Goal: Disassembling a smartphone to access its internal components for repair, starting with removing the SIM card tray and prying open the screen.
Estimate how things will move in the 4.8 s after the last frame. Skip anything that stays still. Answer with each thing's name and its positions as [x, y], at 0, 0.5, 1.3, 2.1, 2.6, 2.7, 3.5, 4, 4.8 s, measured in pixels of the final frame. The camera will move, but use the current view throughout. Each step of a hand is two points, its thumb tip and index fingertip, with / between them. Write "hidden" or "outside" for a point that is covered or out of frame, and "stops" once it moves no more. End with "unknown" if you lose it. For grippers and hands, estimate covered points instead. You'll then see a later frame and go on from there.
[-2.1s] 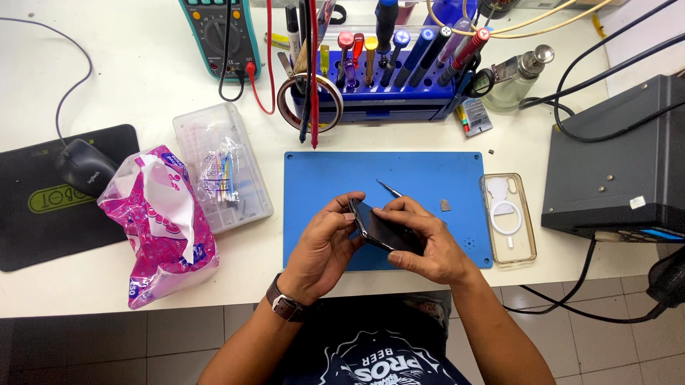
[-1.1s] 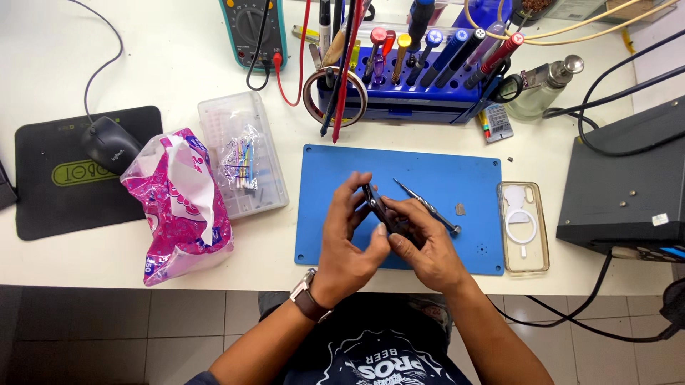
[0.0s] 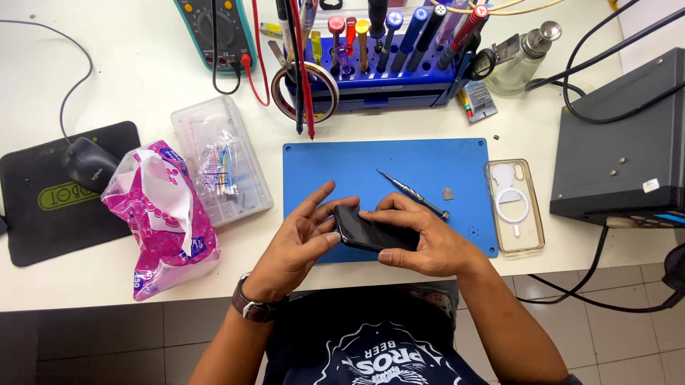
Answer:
black smartphone: [375, 232] [375, 222] [379, 231] [352, 186] [350, 180] [346, 178] [349, 181] [356, 181] [372, 192]
left hand: [335, 237]/[332, 182] [342, 228]/[338, 190] [383, 268]/[378, 185] [372, 208]/[323, 145] [367, 196]/[323, 144] [364, 191]/[321, 143] [369, 194]/[322, 146] [373, 196]/[325, 146] [393, 212]/[348, 135]
right hand: [377, 253]/[362, 215] [377, 243]/[366, 207] [386, 272]/[372, 196] [381, 233]/[376, 226] [381, 220]/[372, 211] [379, 221]/[370, 211] [382, 225]/[375, 212] [387, 224]/[382, 210] [394, 229]/[387, 222]

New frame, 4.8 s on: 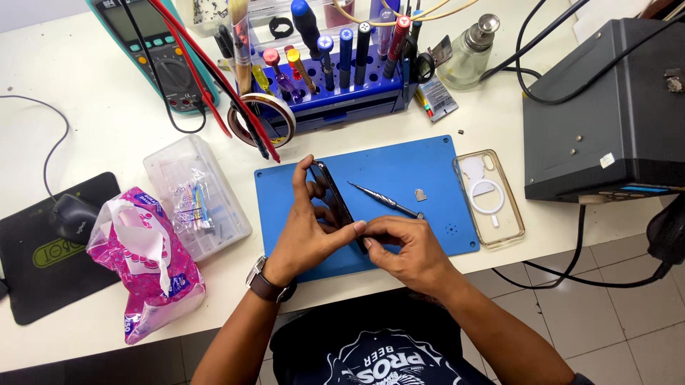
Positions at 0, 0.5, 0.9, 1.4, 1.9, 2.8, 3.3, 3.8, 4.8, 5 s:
black smartphone: [338, 206] [336, 206] [335, 209] [334, 210] [337, 215] [320, 211] [324, 224] [326, 229] [319, 231] [320, 232]
left hand: [361, 223]/[307, 155] [352, 222]/[310, 157] [356, 249]/[312, 160] [357, 244]/[311, 160] [358, 251]/[314, 165] [344, 247]/[275, 178] [306, 240]/[270, 197] [301, 250]/[283, 198] [298, 256]/[273, 209] [292, 253]/[275, 215]
right hand: [364, 240]/[357, 234] [359, 228]/[353, 219] [352, 228]/[347, 218] [345, 215]/[341, 199] [329, 185]/[326, 173] [351, 258]/[348, 201] [355, 252]/[343, 213] [357, 251]/[341, 219] [356, 219]/[342, 212] [356, 216]/[344, 210]

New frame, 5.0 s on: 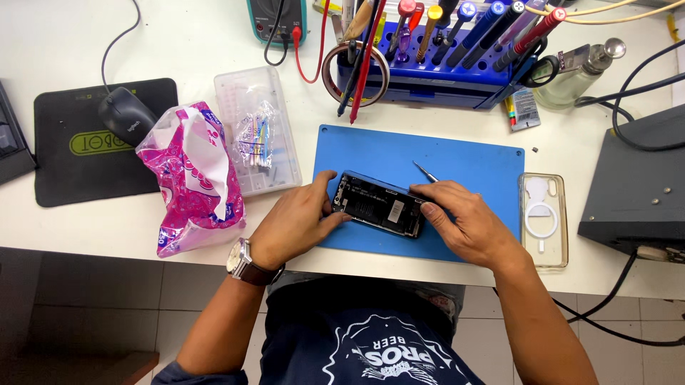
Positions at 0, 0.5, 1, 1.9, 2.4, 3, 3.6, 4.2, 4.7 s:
left hand: [343, 217]/[334, 175] [330, 201]/[333, 194] [328, 198]/[334, 195] [370, 215]/[368, 211] [372, 206]/[369, 204] [370, 203]/[371, 200] [374, 210]/[370, 202] [373, 208]/[372, 207] [386, 211]/[361, 201]
right hand: [425, 200]/[408, 190] [431, 187]/[416, 182] [433, 186]/[416, 184] [433, 188]/[416, 184] [434, 187]/[418, 183] [433, 186]/[415, 183] [434, 186]/[415, 181] [433, 188]/[415, 183] [429, 198]/[417, 189]

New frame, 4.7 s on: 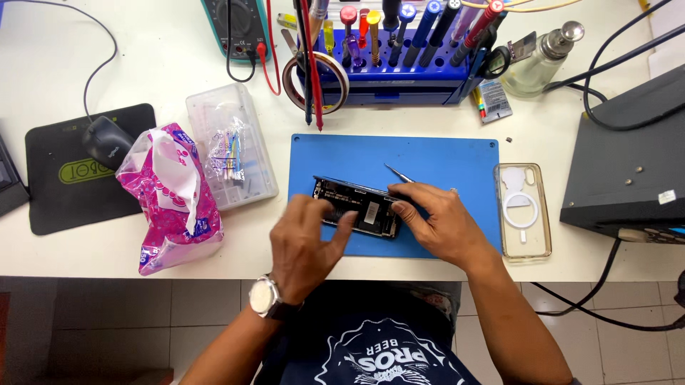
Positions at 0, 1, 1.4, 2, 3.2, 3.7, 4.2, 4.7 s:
dark pointed tweezers: hidden hidden hidden [482, 57] [395, 237] [395, 236] [387, 223] [383, 217]
left hand: [354, 215]/[329, 207] [328, 169]/[330, 165] [330, 174]/[331, 169] [329, 174]/[331, 170] [330, 168]/[331, 168] stops
right hand: [395, 198]/[385, 190] [398, 194]/[393, 182] [463, 78]/[486, 57] [475, 57]/[480, 55] [386, 244]/[388, 235] [405, 240]/[393, 231] [382, 224]/[391, 220] [379, 219]/[392, 220]

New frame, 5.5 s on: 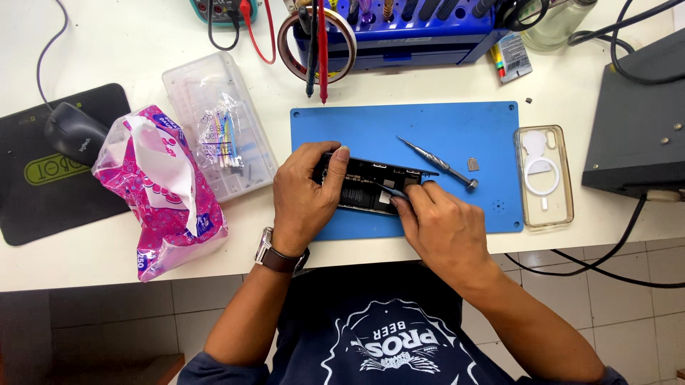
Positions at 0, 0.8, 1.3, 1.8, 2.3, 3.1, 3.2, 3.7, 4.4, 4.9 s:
right hand: [395, 200]/[409, 200] [396, 201]/[407, 204] [392, 199]/[405, 200] [388, 196]/[400, 195] stops

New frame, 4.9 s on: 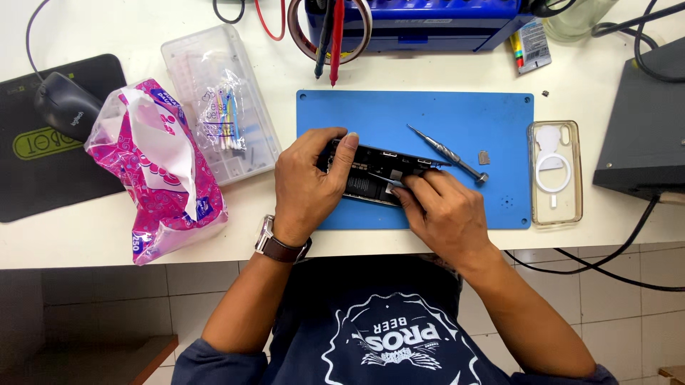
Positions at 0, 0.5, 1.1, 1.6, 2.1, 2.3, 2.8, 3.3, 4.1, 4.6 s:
right hand: [397, 187]/[406, 184] [399, 185]/[410, 183] [379, 191]/[393, 180] [389, 184]/[399, 179] [388, 184]/[401, 182] [388, 183]/[400, 181] [390, 180]/[401, 181] stops

